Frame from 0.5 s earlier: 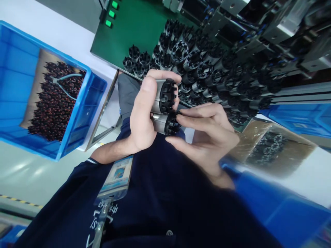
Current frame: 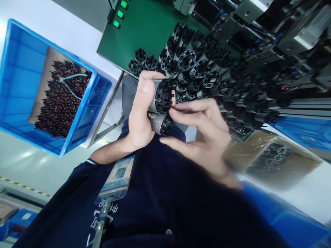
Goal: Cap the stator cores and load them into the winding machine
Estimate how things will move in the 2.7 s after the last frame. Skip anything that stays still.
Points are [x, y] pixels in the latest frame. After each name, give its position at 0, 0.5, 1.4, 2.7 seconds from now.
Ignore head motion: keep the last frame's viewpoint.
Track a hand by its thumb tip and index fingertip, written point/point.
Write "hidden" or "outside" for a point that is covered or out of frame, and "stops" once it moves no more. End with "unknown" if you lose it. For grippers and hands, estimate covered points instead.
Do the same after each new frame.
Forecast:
pair of steel stator cores: [161, 105] [155, 48] hidden hidden
light blue wire cutters: [70, 81] [70, 81] [70, 81] [58, 79]
left hand: [148, 63]/[168, 82] [175, 42]/[165, 35] [160, 45]/[161, 49] [58, 71]/[62, 87]

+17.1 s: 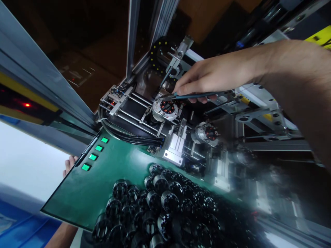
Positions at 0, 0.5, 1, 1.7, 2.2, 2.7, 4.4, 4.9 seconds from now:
light blue wire cutters: [189, 96] hidden outside outside stops
copper-wound stator: [167, 107] [167, 107] [167, 107] [169, 109] [163, 103] [67, 184] hidden [45, 204]
copper-wound stator: [210, 132] [210, 132] [210, 132] [212, 134] [209, 131] [92, 184] hidden [59, 237]
copper-wound stator: hidden [250, 157] [250, 157] [250, 157] [250, 157] [250, 157] [241, 152] [236, 187]
copper-wound stator: hidden hidden [278, 174] [278, 174] [278, 174] [278, 174] [266, 168] [300, 187]

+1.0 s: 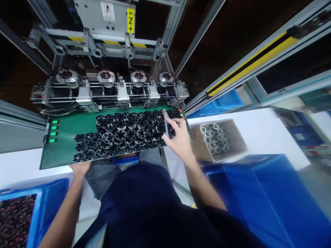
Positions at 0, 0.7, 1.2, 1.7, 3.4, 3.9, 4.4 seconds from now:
light blue wire cutters: [167, 122] [156, 122] stops
copper-wound stator: [66, 74] [67, 76] [73, 77] [54, 156] hidden [43, 164] [43, 164]
copper-wound stator: [105, 75] [104, 76] [105, 76] [59, 141] hidden [49, 158] [49, 158]
copper-wound stator: [138, 75] [138, 75] [138, 75] [138, 75] [140, 78] [93, 86] [45, 155]
copper-wound stator: [166, 76] [166, 76] [166, 76] [166, 76] [164, 79] [171, 76] [67, 124]
left hand: [87, 149]/[80, 158] [61, 81]/[54, 71] [77, 78]/[64, 71] [55, 161]/[54, 160] [144, 83]/[135, 79] [98, 96]/[87, 95] [53, 145]/[49, 152]
right hand: [164, 132]/[164, 117] [107, 81]/[105, 73] [102, 84]/[108, 84] [59, 147]/[60, 140] [162, 88]/[165, 89] [168, 84]/[169, 80] [71, 132]/[74, 129]

